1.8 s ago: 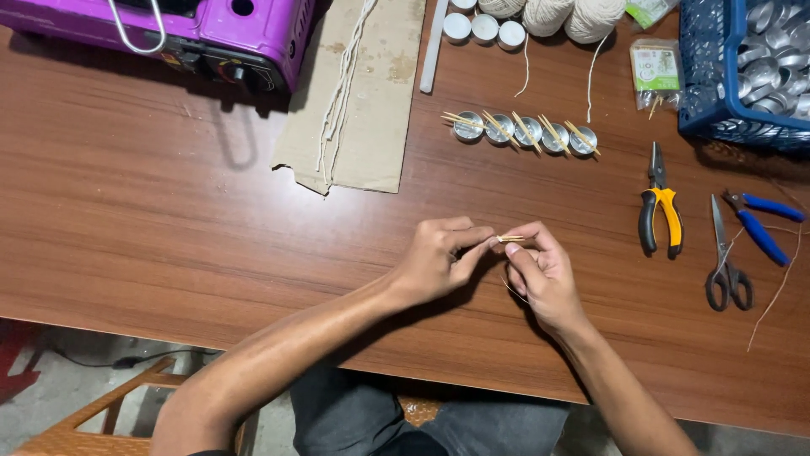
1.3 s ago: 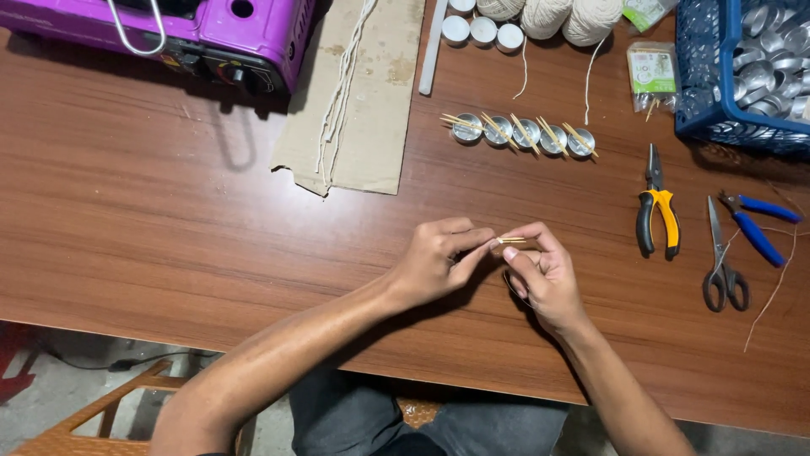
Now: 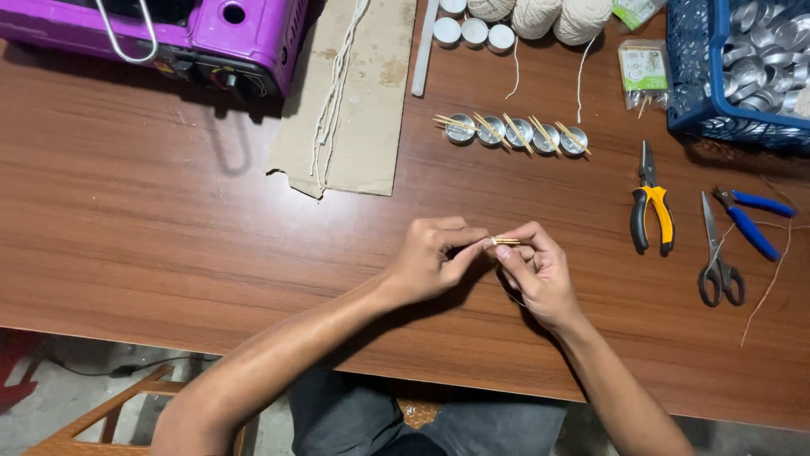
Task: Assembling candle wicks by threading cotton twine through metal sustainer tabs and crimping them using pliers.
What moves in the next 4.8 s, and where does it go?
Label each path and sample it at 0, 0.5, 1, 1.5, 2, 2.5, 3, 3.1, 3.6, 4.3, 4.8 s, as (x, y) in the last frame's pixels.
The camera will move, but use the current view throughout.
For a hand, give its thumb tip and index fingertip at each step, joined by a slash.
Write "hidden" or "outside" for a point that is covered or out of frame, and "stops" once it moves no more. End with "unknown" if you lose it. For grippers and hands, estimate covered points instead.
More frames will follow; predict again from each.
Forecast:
pair of wooden toothpicks tied together: (500, 241) (499, 249) (495, 273) (493, 278) (495, 275) (492, 281) stops
blue-handled wire cutters: (747, 212) (747, 212) (747, 212) (747, 212) (747, 212) (740, 208) (744, 224) (636, 277) (548, 284) (538, 278) (531, 274)
left hand: (484, 244)/(497, 241) (482, 248)/(495, 247) (479, 274)/(491, 273) (478, 277)/(489, 274) (485, 274)/(487, 287) (483, 280)/(487, 288) (484, 279)/(487, 285) (481, 279)/(483, 287) (470, 280)/(483, 280) stops
right hand: (499, 250)/(498, 239) (495, 258)/(495, 250) (498, 267)/(495, 262) (500, 261)/(496, 252) (766, 228)/(766, 226) (734, 230)/(736, 210) (740, 237)/(726, 228) (635, 286)/(621, 287) (535, 290)/(568, 292) (524, 285)/(558, 287) (520, 281)/(552, 290)

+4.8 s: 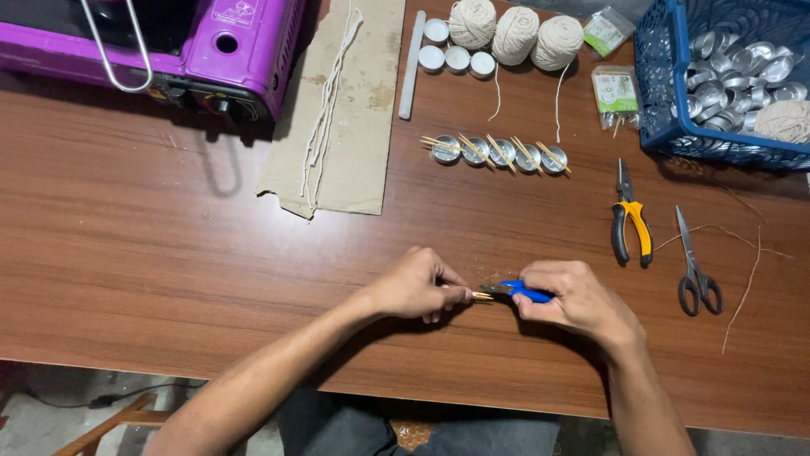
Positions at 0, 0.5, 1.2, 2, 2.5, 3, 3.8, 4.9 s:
pair of wooden toothpicks tied together: (478, 295) (477, 297) (483, 300) (483, 290) (483, 287) (483, 289) (479, 289) (477, 260)
blue-handled wire cutters: (521, 290) (572, 272) (688, 206) stops
left hand: (463, 296)/(473, 297) (472, 296)/(470, 306) (475, 300)/(479, 306) (469, 290)/(479, 287) (468, 289)/(477, 284) (466, 289)/(478, 291) (465, 290)/(476, 292) (466, 266)/(472, 260)
right hand: (512, 297)/(542, 305) (561, 285)/(561, 274) (674, 208)/(694, 221) (516, 283)/(515, 259) (490, 294)/(490, 280) (480, 297)/(479, 280) (493, 304)/(483, 297) (612, 221)/(632, 224)

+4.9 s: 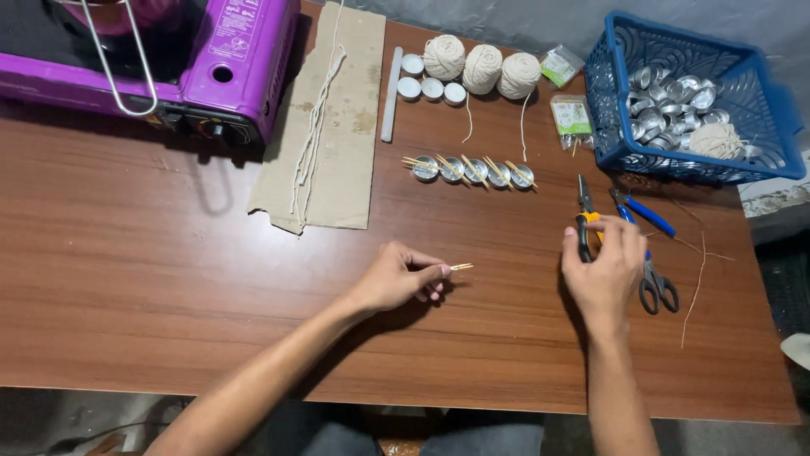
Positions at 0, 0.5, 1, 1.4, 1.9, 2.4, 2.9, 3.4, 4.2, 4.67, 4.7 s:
pair of wooden toothpicks tied together: (457, 267) (455, 263) (467, 264) (473, 269) (470, 268) (470, 275) (465, 273) (464, 275) (458, 276) (455, 285) (454, 284)
yellow and black needle-nose pliers: (589, 218) (595, 220) (533, 315) (496, 318) (488, 312) (489, 317) (486, 318) (485, 319) (529, 316) (546, 277) (541, 277)
left hand: (448, 273)/(452, 267) (445, 269)/(451, 262) (458, 270)/(464, 272) (463, 274)/(467, 278) (460, 274)/(466, 279) (461, 280)/(471, 279) (456, 282)/(465, 282) (455, 281)/(464, 284) (447, 279)/(453, 285) stops
right hand: (574, 228)/(591, 230) (596, 231)/(604, 235) (544, 342)/(536, 361) (509, 340)/(473, 326) (504, 336)/(496, 358) (484, 336)/(479, 323) (482, 347)/(481, 341) (484, 346)/(478, 339) (537, 346)/(503, 308) (543, 292)/(536, 266) (542, 287)/(539, 258)

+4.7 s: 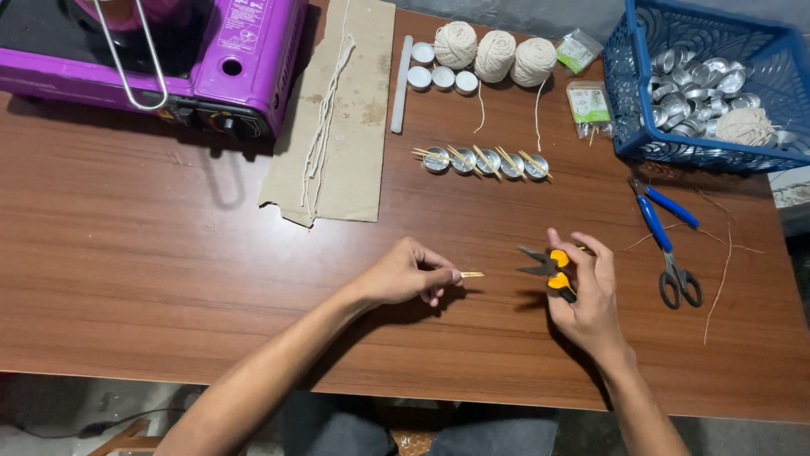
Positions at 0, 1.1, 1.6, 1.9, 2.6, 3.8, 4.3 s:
pair of wooden toothpicks tied together: (467, 275) (475, 281) stops
yellow and black needle-nose pliers: (557, 269) (528, 285) stops
left hand: (457, 278)/(464, 278) (460, 285)/(469, 282) (462, 286)/(473, 284) (463, 286)/(473, 285) (465, 288)/(476, 286) stops
right hand: (558, 279)/(554, 249) (546, 293)/(527, 265) (547, 293)/(529, 266) (547, 294)/(529, 268) (543, 288)/(538, 266) (541, 285)/(539, 275) (541, 282)/(536, 267)

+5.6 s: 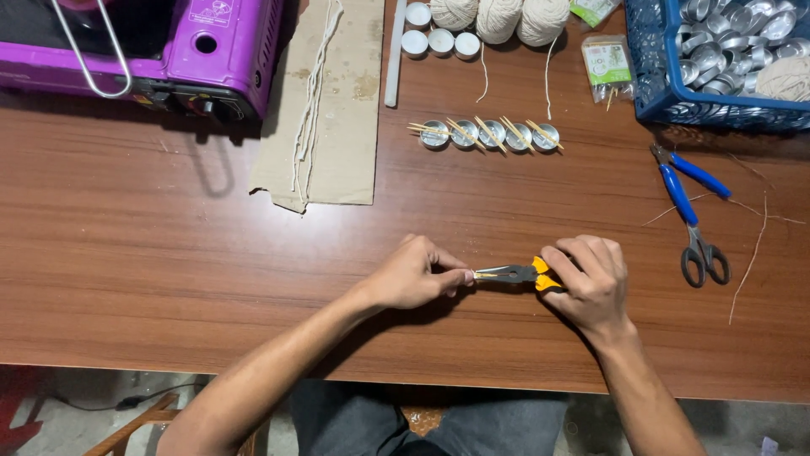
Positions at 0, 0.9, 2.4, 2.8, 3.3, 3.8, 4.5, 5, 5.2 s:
pair of wooden toothpicks tied together: (480, 275) (477, 272) (467, 233) stops
yellow and black needle-nose pliers: (539, 274) (535, 270) (509, 283) (509, 282) (503, 280) (503, 277) (501, 280) (497, 287) (498, 288)
left hand: (465, 277)/(477, 276) (463, 277)/(475, 275) (458, 240)/(467, 238) (458, 240)/(467, 238) (458, 241)/(468, 239) (457, 243)/(467, 236) (459, 242)/(471, 242) (461, 245)/(472, 246) (464, 245)/(474, 248)
right hand: (544, 263)/(547, 256) (553, 267)/(560, 280) (497, 295)/(493, 317) (497, 296)/(493, 313) (492, 293)/(488, 312) (491, 288)/(488, 310) (500, 308)/(499, 296) (493, 317)/(492, 311) (495, 316)/(495, 313)

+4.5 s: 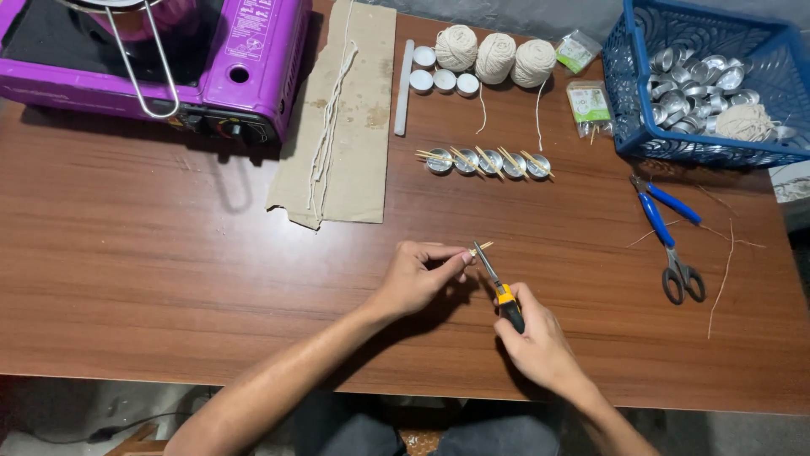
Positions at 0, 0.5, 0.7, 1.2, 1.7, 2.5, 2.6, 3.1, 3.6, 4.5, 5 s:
pair of wooden toothpicks tied together: (477, 250) (477, 252) (478, 253) (480, 257) (476, 257) (481, 269) (480, 267) (476, 265) (477, 265) (479, 268) (476, 262)
yellow and black needle-nose pliers: (504, 295) (500, 301) (501, 302) (500, 299) (498, 298) (526, 258) (517, 256) (511, 251) (508, 251) (506, 251) (542, 236)
left hand: (469, 256)/(479, 256) (470, 260)/(479, 261) (472, 260)/(481, 263) (472, 263)/(481, 264) (469, 266)/(478, 263) (472, 275)/(479, 268) (470, 273)/(478, 265) (467, 271)/(476, 264) (469, 271)/(477, 264) (470, 271)/(478, 266) (464, 269)/(472, 264)
right hand: (504, 321)/(502, 310) (497, 330)/(496, 324) (499, 329)/(499, 326) (503, 329)/(477, 309) (493, 325)/(486, 323) (492, 278)/(507, 251) (485, 276)/(501, 249) (482, 270)/(494, 245) (481, 268)/(494, 246) (490, 267)/(487, 247) (540, 253)/(536, 218)

